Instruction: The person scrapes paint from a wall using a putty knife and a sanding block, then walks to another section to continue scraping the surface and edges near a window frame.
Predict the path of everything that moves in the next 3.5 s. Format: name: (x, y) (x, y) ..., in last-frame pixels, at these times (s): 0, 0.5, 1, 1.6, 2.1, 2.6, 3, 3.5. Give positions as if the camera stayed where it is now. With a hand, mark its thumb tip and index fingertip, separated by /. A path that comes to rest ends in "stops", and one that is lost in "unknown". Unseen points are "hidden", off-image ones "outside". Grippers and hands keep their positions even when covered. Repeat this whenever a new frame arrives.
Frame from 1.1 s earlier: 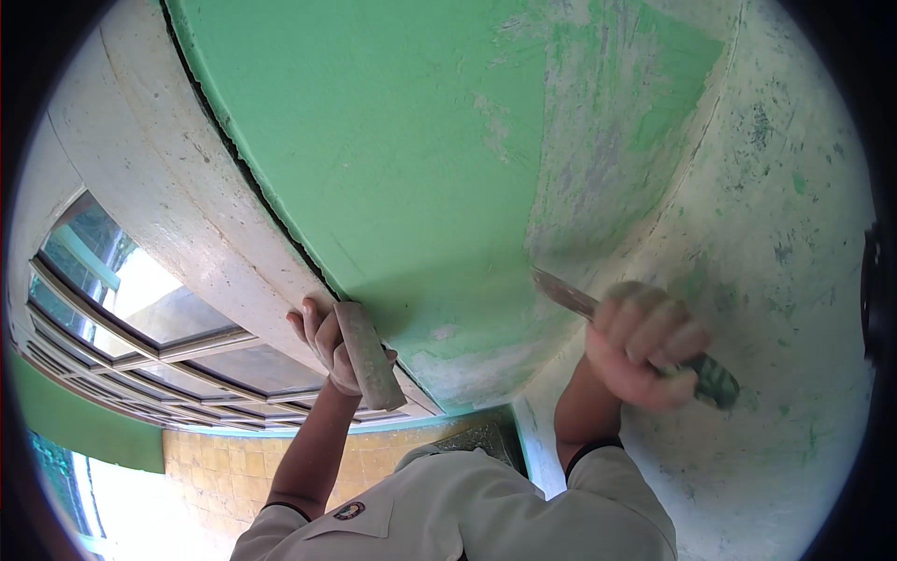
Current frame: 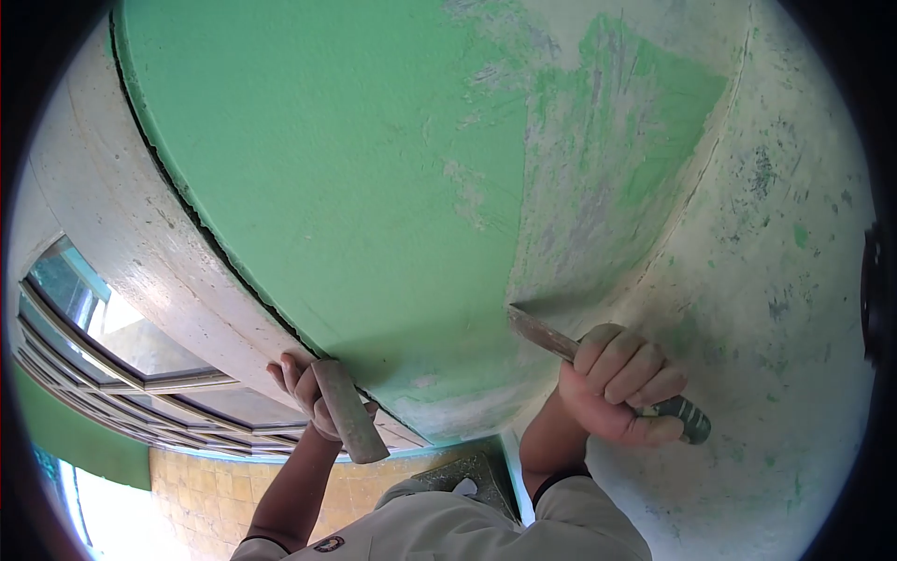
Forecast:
putty knife with green handle: (607, 369) (635, 385) (640, 378) (653, 375) (619, 342) (664, 394) (652, 368) (651, 394)
right hand: (679, 447)/(642, 405) (698, 455)/(660, 412) (711, 454)/(674, 416) (723, 445)/(694, 414) (687, 391)/(650, 378) (708, 442)/(678, 412) (703, 428)/(669, 393) (694, 437)/(662, 411)

